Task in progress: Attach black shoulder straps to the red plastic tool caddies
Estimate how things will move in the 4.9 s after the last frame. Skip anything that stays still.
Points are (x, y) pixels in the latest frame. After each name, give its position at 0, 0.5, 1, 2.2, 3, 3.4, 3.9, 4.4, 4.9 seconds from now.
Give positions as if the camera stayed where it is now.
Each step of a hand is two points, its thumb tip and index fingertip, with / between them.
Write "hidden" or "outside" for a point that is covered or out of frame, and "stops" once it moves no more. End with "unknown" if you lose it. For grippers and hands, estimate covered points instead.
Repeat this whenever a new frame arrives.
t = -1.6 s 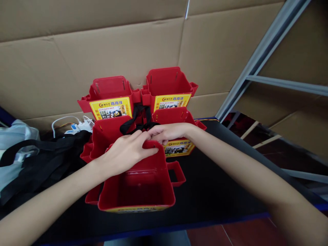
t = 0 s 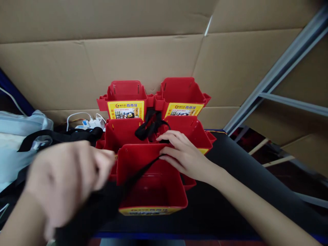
black shoulder strap: (126, 188) (147, 129) (133, 183) (145, 166) (119, 165) (128, 160) (137, 158) (147, 156) (135, 146)
left hand: (112, 166)/(105, 160) (157, 160)/(154, 166) (141, 172)/(146, 152) (139, 168)/(142, 171) (85, 163)/(86, 167) (111, 161)/(111, 161) (121, 152)/(122, 153) (110, 137)/(111, 139) (116, 137)/(119, 136)
right hand: (164, 155)/(162, 155) (160, 158)/(158, 157) (159, 157)/(159, 157) (157, 162)/(156, 158) (156, 163)/(155, 159) (142, 167)/(155, 182) (150, 165)/(141, 136) (187, 167)/(178, 163) (150, 155)/(142, 137)

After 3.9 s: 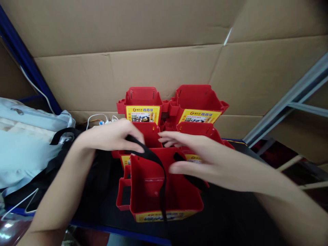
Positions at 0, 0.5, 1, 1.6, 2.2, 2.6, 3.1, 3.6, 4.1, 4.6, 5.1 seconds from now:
red plastic tool caddy: (164, 184) (164, 184) (164, 184) (157, 186) (155, 186) (154, 185) (155, 186) (160, 179) (166, 177) stops
black shoulder strap: (156, 160) (164, 159) (152, 149) (149, 169) (147, 204) (151, 208) (148, 204) (137, 188) (131, 185) (134, 184) (135, 183)
left hand: (142, 152)/(142, 154) (130, 138)/(129, 140) (136, 139)/(138, 138) (141, 150)/(143, 147) (137, 151)/(140, 151) (137, 151)/(140, 150) (134, 152)/(139, 153) (126, 121)/(128, 121) (134, 131)/(134, 132) (139, 142)/(141, 144) (141, 145)/(141, 148)
right hand: (171, 166)/(161, 139) (205, 174)/(195, 169) (167, 159)/(159, 140) (150, 167)/(156, 177) (143, 166)/(148, 176) (147, 165)/(151, 173) (141, 160)/(146, 170) (166, 147)/(158, 147) (166, 148)/(156, 145) (181, 150)/(173, 153) (180, 142)/(170, 140)

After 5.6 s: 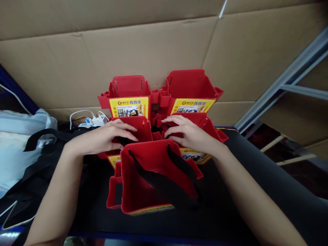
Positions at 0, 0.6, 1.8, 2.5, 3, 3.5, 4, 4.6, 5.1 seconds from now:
black shoulder strap: (161, 184) (153, 189) (150, 167) (146, 150) (134, 120) (143, 119) (163, 118) (154, 114) (148, 124)
left hand: (123, 141)/(135, 140) (114, 131)/(126, 126) (117, 145)/(123, 148) (114, 132)/(116, 133) (127, 126)/(129, 124) (128, 128)/(126, 129) (147, 127)/(150, 107) (130, 113)/(126, 120) (156, 135)/(154, 106)
right hand: (170, 137)/(165, 138) (171, 142)/(165, 147) (174, 138)/(161, 141) (165, 143)/(153, 143) (145, 128)/(136, 108) (147, 119)/(139, 120) (172, 119)/(169, 107) (173, 117)/(170, 118) (155, 119)/(149, 119)

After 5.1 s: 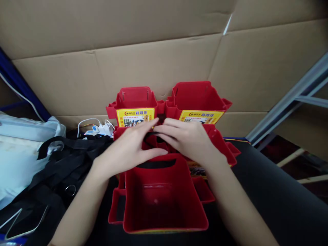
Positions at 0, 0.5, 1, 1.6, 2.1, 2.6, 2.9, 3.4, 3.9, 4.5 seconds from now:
black shoulder strap: (154, 137) (152, 139) (143, 120) (174, 117) (156, 118) (157, 125) (150, 118) (162, 123) (156, 126) (159, 128)
left hand: (163, 149)/(161, 119) (159, 144)/(163, 132) (152, 123)/(145, 124) (172, 136)/(163, 134) (168, 113)/(162, 114) (150, 126)/(144, 128) (164, 124)/(158, 124) (161, 120)/(156, 129) (156, 116)/(153, 122) (160, 118)/(160, 120)
right hand: (161, 132)/(156, 131) (163, 133)/(158, 134) (173, 128)/(167, 126) (189, 109)/(185, 111) (168, 126)/(160, 101) (180, 131)/(166, 112) (156, 135)/(152, 133) (170, 115)/(169, 116) (165, 115)/(158, 118) (160, 123)/(159, 120)

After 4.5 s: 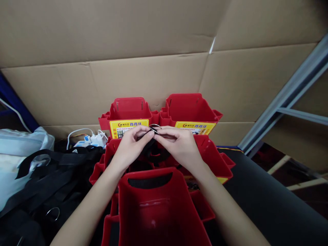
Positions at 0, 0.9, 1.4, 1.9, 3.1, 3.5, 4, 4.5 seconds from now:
black shoulder strap: (152, 141) (146, 152) (152, 149) (149, 141) (147, 145) (159, 131) (156, 144) (154, 151)
left hand: (154, 131)/(153, 133) (152, 131)/(152, 132) (155, 151)/(155, 147) (150, 142)/(150, 142) (153, 131)/(155, 138) (149, 141)/(151, 137) (151, 142)/(156, 139) (151, 146)/(159, 144)
right hand: (154, 136)/(153, 133) (152, 138)/(151, 140) (157, 134)/(156, 132) (158, 129)/(156, 129) (154, 136)/(155, 136) (167, 122)/(170, 123) (157, 137)/(160, 136) (158, 143)/(157, 138)

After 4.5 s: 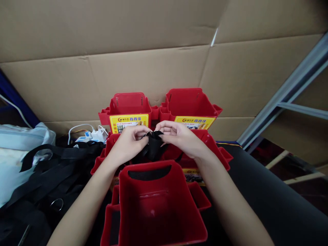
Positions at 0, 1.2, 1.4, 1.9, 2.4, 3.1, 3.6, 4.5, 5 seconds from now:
black shoulder strap: (154, 144) (165, 128) (165, 127) (167, 136) (158, 149) (169, 148) (152, 133) (152, 145) (155, 139)
left hand: (151, 140)/(158, 138) (143, 138)/(148, 140) (143, 138)/(148, 139) (147, 139)/(150, 141) (148, 141)/(154, 142) (151, 144)/(154, 145) (151, 138)/(153, 139) (148, 147)/(161, 141) (149, 138)/(153, 136)
right hand: (157, 137)/(156, 132) (183, 110)/(185, 108) (183, 110)/(184, 106) (197, 109)/(153, 129) (174, 123)/(153, 137) (162, 138)/(162, 145) (159, 135)/(156, 144) (157, 143)/(151, 141) (157, 136)/(155, 135)

